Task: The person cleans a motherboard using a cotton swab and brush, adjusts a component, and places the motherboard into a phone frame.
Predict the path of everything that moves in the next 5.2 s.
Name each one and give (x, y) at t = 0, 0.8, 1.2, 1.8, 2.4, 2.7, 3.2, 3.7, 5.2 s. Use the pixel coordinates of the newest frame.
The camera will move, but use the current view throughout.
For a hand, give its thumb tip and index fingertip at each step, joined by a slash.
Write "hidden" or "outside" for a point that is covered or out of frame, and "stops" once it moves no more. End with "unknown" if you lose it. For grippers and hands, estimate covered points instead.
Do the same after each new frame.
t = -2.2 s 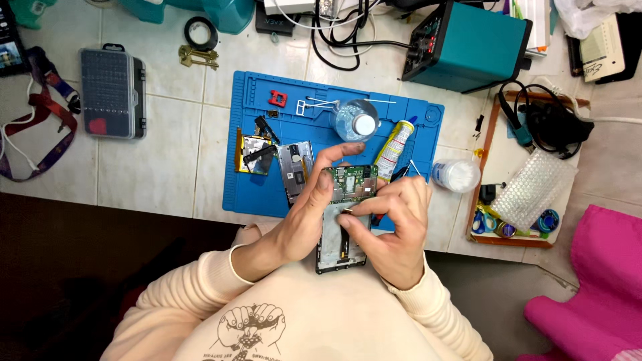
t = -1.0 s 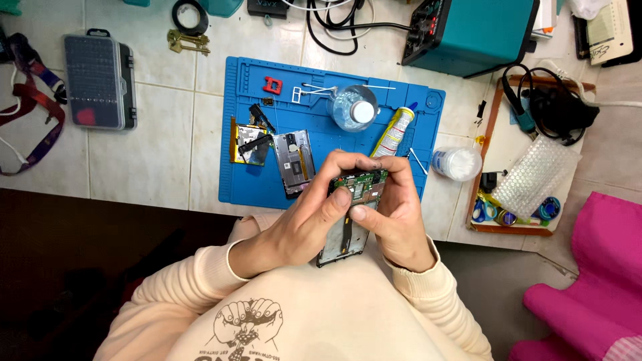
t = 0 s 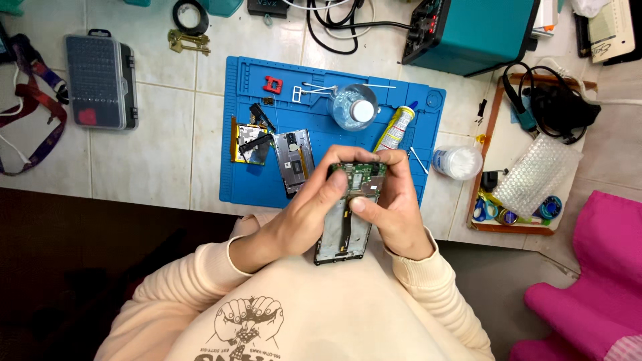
open phone frame with green motherboard: (349, 212) (339, 207) (336, 208) (334, 211) (332, 210) (334, 210) (306, 182) (255, 183) (193, 146)
left hand: (338, 173)/(370, 158) (338, 169)/(356, 146) (334, 169)/(352, 147) (334, 170)/(352, 149) (336, 168)/(355, 148) (343, 175)/(355, 152) (288, 139)/(312, 117) (214, 140)/(248, 114) (147, 93)/(211, 89)
right hand: (353, 206)/(378, 167) (341, 196)/(349, 192) (339, 197)/(349, 192) (340, 200)/(349, 193) (344, 198)/(353, 196) (347, 196)/(354, 192) (348, 223)/(359, 224) (355, 216)/(360, 214) (266, 114)/(273, 99)

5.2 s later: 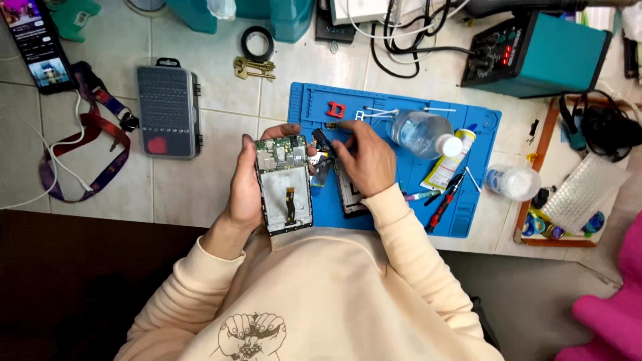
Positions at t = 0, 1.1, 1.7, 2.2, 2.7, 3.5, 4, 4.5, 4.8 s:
open phone frame with green motherboard: (284, 185) (298, 193) (325, 210) (347, 226) (351, 219) (329, 198) (331, 200) (350, 219) (361, 226)
small phone camera module: (331, 125) (331, 134) (375, 186) (394, 211) (420, 215) (401, 196) (391, 186) stops
pink and white toothbrush: (411, 197) (411, 197) (411, 197) (411, 197) (411, 197) (411, 197) (411, 197) (406, 202) (425, 220)
left hand: (244, 136)/(298, 126) (261, 144)/(314, 134) (288, 155)/(350, 151) (319, 174)/(376, 167) (326, 168)/(373, 164) (296, 148)/(347, 144) (300, 152)/(350, 148) (317, 166)/(376, 163) (346, 178)/(390, 176)
right hand: (334, 142)/(340, 127) (332, 141)/(337, 136) (370, 195)/(380, 172) (392, 214)/(395, 203) (430, 212)/(418, 203) (410, 212)/(412, 186) (406, 206)/(402, 188) (399, 204)/(401, 201) (426, 221)/(416, 209)

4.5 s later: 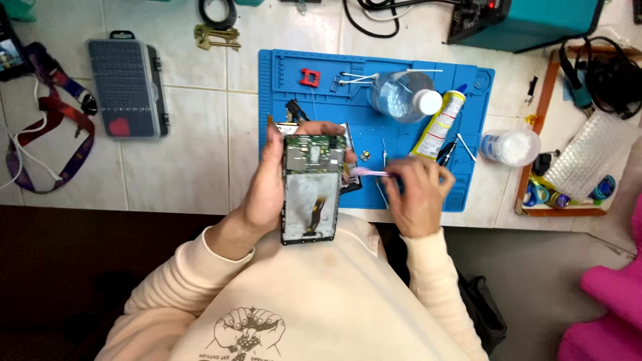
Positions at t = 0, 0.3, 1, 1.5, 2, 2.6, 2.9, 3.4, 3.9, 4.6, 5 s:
open phone frame with green motherboard: (312, 189) (323, 194) (332, 200) (334, 200) (332, 199) (331, 201) (323, 195) (325, 186) (322, 167) (319, 161) (321, 160)
pink and white toothbrush: (389, 174) (400, 188) (385, 204) (394, 199) (399, 200) (417, 197) (440, 177) (386, 201) (381, 211) (372, 183) (389, 188)
left hand: (268, 129)/(339, 125) (299, 139)/(355, 139) (307, 157)/(369, 158) (316, 160)/(379, 156) (305, 157)/(368, 151) (308, 140)/(369, 141) (301, 132)/(359, 139) (295, 137)/(342, 127) (284, 118)/(325, 112) (336, 156)/(313, 92) (301, 127)/(322, 98)
right hand: (382, 177)/(384, 173) (400, 188)/(391, 176) (380, 206)/(384, 195) (388, 201)/(390, 186) (394, 206)/(398, 192) (410, 196)/(418, 187) (439, 171)/(442, 166) (342, 211)/(351, 186) (345, 205)/(355, 204) (348, 197)/(355, 185) (360, 215)/(368, 192)

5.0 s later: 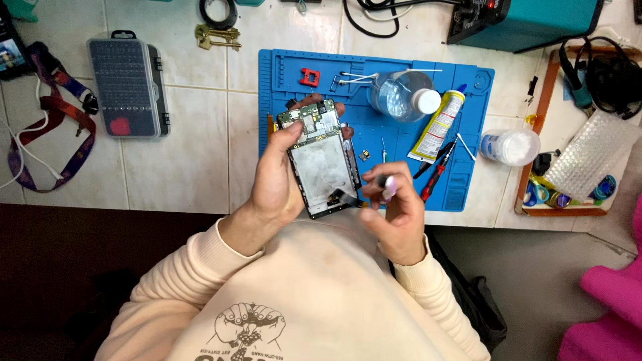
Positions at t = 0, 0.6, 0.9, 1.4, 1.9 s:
open phone frame with green motherboard: (319, 158) (289, 145) (285, 154) (290, 158) (285, 161)
pink and white toothbrush: (386, 186) (402, 166) (387, 160) (378, 163) (378, 163)
left hand: (299, 125)/(321, 97) (289, 138)/(287, 86) (287, 144)/(284, 90) (294, 154)/(294, 92) (281, 145)/(289, 98)
right hand: (358, 213)/(366, 191) (399, 174)/(416, 153) (383, 167)/(392, 152) (378, 165)/(386, 156) (299, 212)/(293, 198)

